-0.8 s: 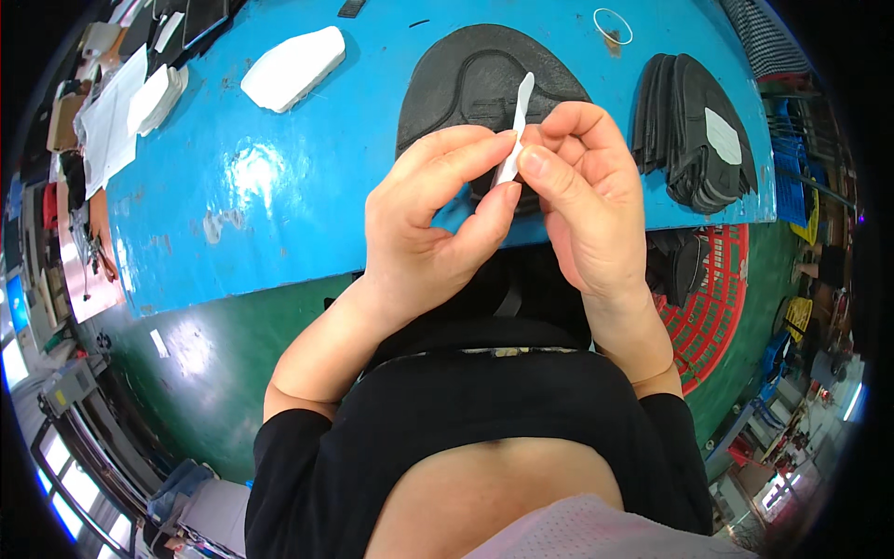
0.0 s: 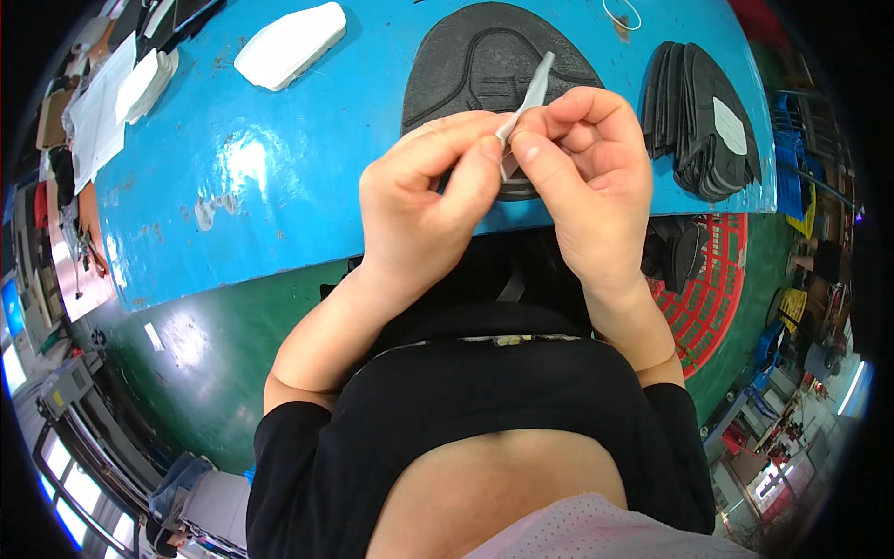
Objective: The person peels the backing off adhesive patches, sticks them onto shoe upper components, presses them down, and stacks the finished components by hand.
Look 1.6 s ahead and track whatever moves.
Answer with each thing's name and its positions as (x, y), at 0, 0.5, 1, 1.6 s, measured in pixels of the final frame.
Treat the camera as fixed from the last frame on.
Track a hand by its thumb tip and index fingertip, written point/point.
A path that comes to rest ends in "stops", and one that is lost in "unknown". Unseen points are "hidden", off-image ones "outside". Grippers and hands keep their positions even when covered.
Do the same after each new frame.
left hand: (489, 139)/(500, 120) (499, 144)/(510, 122) (513, 135)/(515, 117) (498, 145)/(501, 145)
right hand: (525, 145)/(555, 105) (523, 136)/(553, 102) (544, 136)/(566, 114) (516, 169)/(525, 143)

